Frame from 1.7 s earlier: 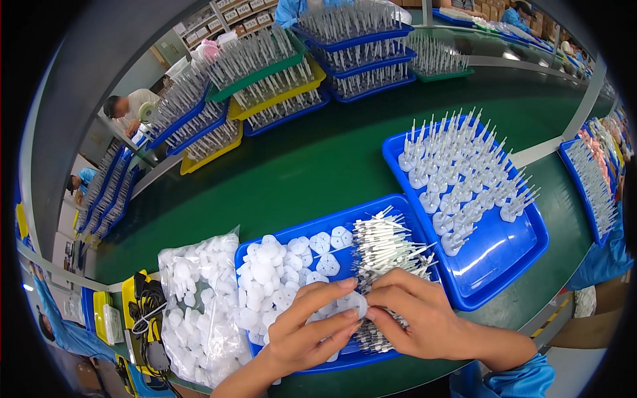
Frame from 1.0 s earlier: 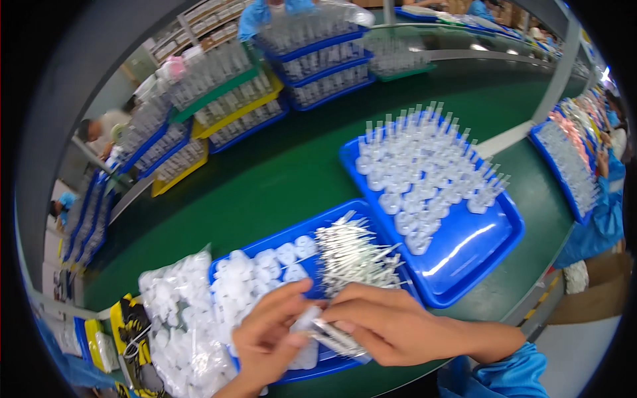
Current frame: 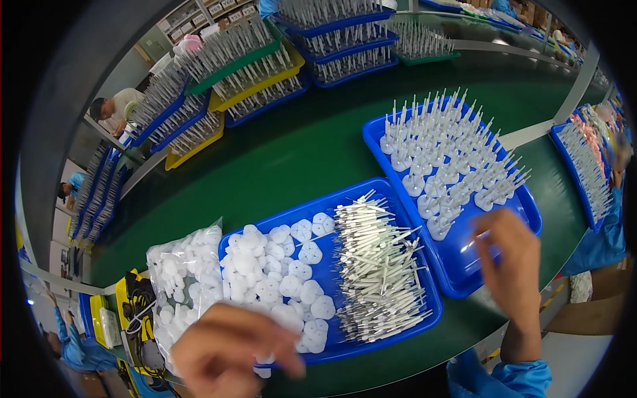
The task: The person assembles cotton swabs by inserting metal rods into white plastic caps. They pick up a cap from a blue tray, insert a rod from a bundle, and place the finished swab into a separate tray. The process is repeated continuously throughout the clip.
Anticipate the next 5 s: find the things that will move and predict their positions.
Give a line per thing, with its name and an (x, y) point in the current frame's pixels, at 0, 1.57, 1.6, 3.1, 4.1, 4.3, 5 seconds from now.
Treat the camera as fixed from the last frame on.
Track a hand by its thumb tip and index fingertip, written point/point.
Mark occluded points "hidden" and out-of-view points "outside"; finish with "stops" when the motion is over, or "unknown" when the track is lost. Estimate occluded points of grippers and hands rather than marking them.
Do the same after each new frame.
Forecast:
white plastic cap: hidden (316, 262) (316, 261) (342, 271) (334, 276) (340, 279) (341, 292)
bunch of white metal-tipped rods: hidden (373, 251) (373, 250) (388, 276) (389, 282) (387, 286) (381, 294)
left hand: (240, 390)/(250, 336) (310, 275)/(306, 258) (309, 274)/(306, 257) (328, 282)/(335, 260) (328, 293)/(326, 277) (337, 300)/(333, 282) (332, 310)/(334, 288)
right hand: (474, 240)/(478, 228) (384, 274)/(374, 263) (383, 274)/(374, 263) (372, 282)/(368, 260) (366, 290)/(375, 282) (368, 293)/(373, 279) (361, 304)/(367, 289)

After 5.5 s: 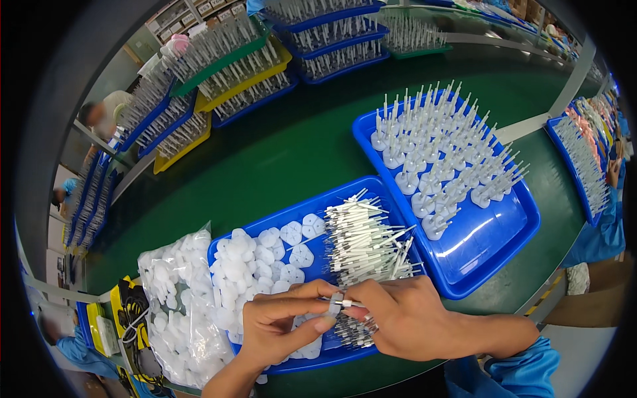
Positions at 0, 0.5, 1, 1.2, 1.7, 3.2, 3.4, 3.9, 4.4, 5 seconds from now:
white plastic cap: (335, 304) (326, 300) (336, 303) (335, 308) (308, 295) (320, 294) (319, 293) (323, 298) (324, 305) (336, 304)
bunch of white metal-tipped rods: (364, 314) (391, 301) (388, 314) (388, 316) (385, 303) (375, 301) (372, 308) (374, 308) (374, 308) (368, 316)
left hand: (328, 327)/(329, 304) (331, 321)/(318, 288) (341, 323)/(337, 312) (341, 324)/(337, 310) (314, 308)/(294, 272) (311, 307)/(309, 291) (312, 308)/(309, 289) (325, 319)/(316, 298) (320, 325)/(318, 303) (332, 325)/(331, 301)
right hand: (360, 312)/(354, 297) (370, 302)/(354, 281) (356, 312)/(352, 295) (354, 314)/(352, 300) (358, 310)/(361, 287) (361, 308)/(350, 291) (364, 307)/(354, 291) (352, 311)/(349, 292) (351, 315)/(353, 297) (355, 308)/(362, 299)

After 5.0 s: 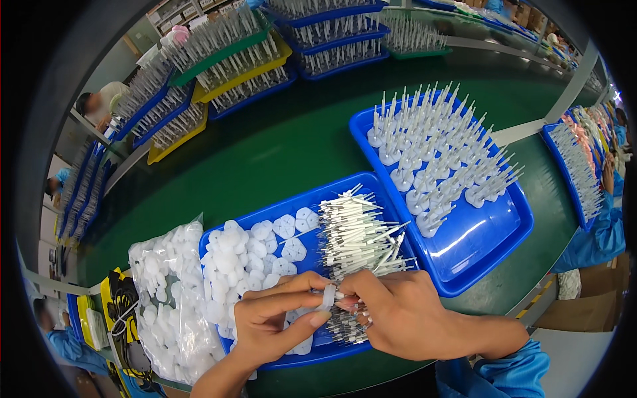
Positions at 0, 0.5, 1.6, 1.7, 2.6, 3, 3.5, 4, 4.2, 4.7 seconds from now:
white plastic cap: (328, 298) (317, 300) (324, 309) (322, 313) (309, 275) (317, 291) (317, 286) (322, 292) (322, 297) (322, 304)
bunch of white metal-tipped rods: (361, 311) (371, 307) (379, 323) (382, 324) (371, 297) (370, 298) (370, 300) (363, 302) (361, 305) (366, 307)
left hand: (324, 320)/(324, 296) (331, 319)/(316, 289) (330, 325)/(328, 302) (332, 330)/(320, 294) (299, 286)/(306, 268) (305, 298)/(308, 292) (305, 298)/(308, 284) (321, 312)/(317, 290) (322, 317)/(319, 295) (312, 323)/(316, 303)
right hand: (348, 303)/(356, 294) (344, 310)/(343, 289) (345, 318)/(342, 302) (346, 318)/(343, 302) (360, 299)/(340, 267) (355, 300)/(343, 284) (354, 301)/(341, 288) (350, 305)/(351, 289) (345, 310)/(351, 291) (346, 313)/(350, 303)

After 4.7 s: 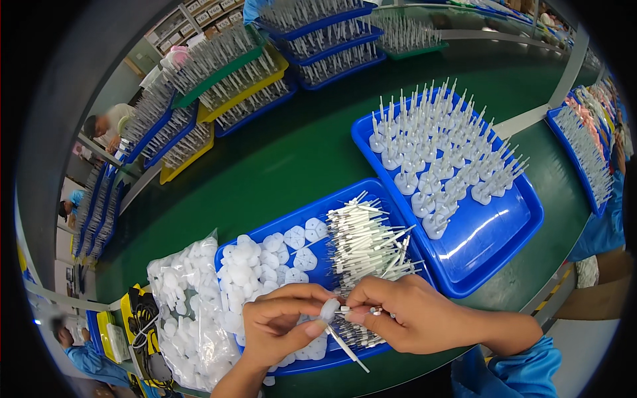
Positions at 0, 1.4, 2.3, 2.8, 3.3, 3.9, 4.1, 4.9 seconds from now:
white plastic cap: (329, 310) (333, 310) (324, 302) (486, 223) (468, 209) stops
white plastic cap: hidden hidden hidden hidden (249, 251) (319, 287) (323, 288) (333, 296)
bunch of white metal-tipped rods: (373, 311) (375, 318) (395, 313) (519, 242) (492, 221) (379, 292) (373, 297) (374, 301)
left hand: (323, 329)/(325, 309) (340, 332)/(330, 306) (319, 321)/(318, 287) (272, 285)/(246, 248) (252, 260)/(248, 252) (312, 298)/(314, 268) (317, 299)/(318, 268) (335, 319)/(329, 295)
right hand: (354, 318)/(358, 309) (356, 317)/(351, 304) (365, 320)/(346, 303) (500, 239)/(500, 228) (484, 215)/(487, 207) (357, 297)/(353, 281) (352, 294)/(350, 281) (357, 303)/(360, 286)

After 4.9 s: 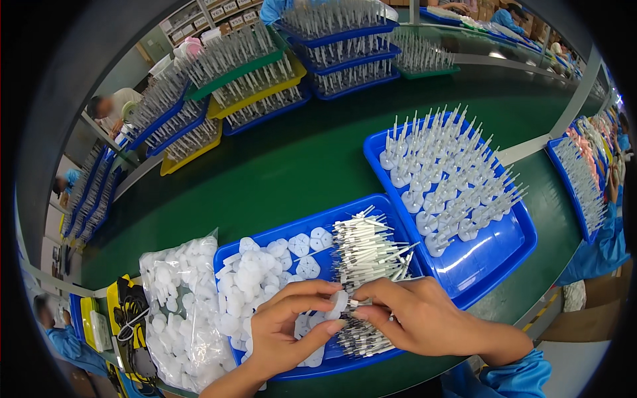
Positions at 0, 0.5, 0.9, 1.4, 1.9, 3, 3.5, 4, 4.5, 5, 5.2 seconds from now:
white plastic cap: (337, 304) (339, 313) (345, 312) (340, 311) (339, 315) (314, 294) (333, 302) (333, 305) (338, 311) stops
bunch of white metal-tipped rods: (378, 311) (376, 316) (373, 318) (387, 319) (387, 325) (383, 303) (376, 308) (370, 314) (364, 315) stops
left hand: (337, 327)/(335, 304) (333, 333)/(336, 310) (338, 335)/(340, 311) (343, 328)/(335, 296) (342, 334)/(345, 317) (305, 295)/(311, 279) (320, 311)/(325, 301) (329, 326)/(325, 303) (333, 332)/(334, 308) (335, 329)/(329, 303) (335, 331)/(334, 309)
right hand: (362, 313)/(365, 297) (361, 317)/(370, 309) (362, 318)/(365, 308) (358, 315)/(359, 303) (357, 322)/(356, 309) (374, 306)/(366, 292) (366, 310)/(362, 301) (359, 318)/(366, 307) (359, 318)/(363, 309) (359, 316)/(370, 308) (361, 316)/(370, 308)

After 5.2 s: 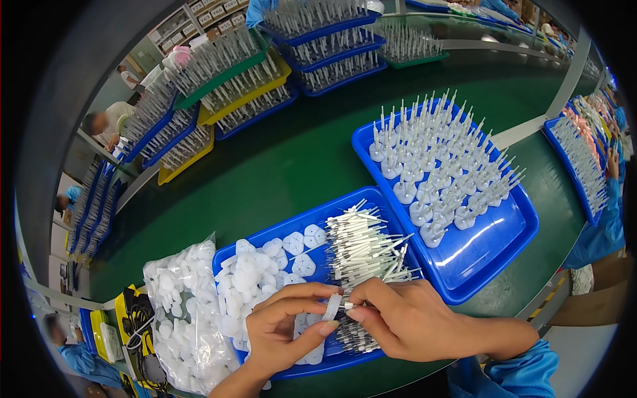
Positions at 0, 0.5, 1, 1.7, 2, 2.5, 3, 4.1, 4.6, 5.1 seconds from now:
white plastic cap: (332, 307) (338, 312) (341, 308) (335, 308) (334, 307) (333, 314) (320, 297) (307, 289) (314, 293) (320, 298)
bunch of white metal-tipped rods: (357, 307) (358, 311) (357, 310) (379, 320) (381, 324) (381, 329) (377, 310) (344, 290) (346, 298) (342, 298)
left hand: (332, 328)/(328, 306) (332, 332)/(334, 312) (338, 331)/(338, 307) (339, 329)/(332, 303) (338, 328)/(335, 314) (334, 328)/(338, 318) (306, 303)/(312, 285) (293, 296)/(298, 286) (308, 310)/(305, 292) (321, 320)/(315, 299)
right hand: (356, 312)/(364, 303) (355, 314)/(365, 306) (354, 313)/(363, 309) (355, 317)/(351, 303) (356, 318)/(353, 307) (356, 323)/(351, 313) (355, 313)/(349, 299) (365, 301)/(338, 282) (357, 305)/(339, 290) (344, 307)/(349, 294)

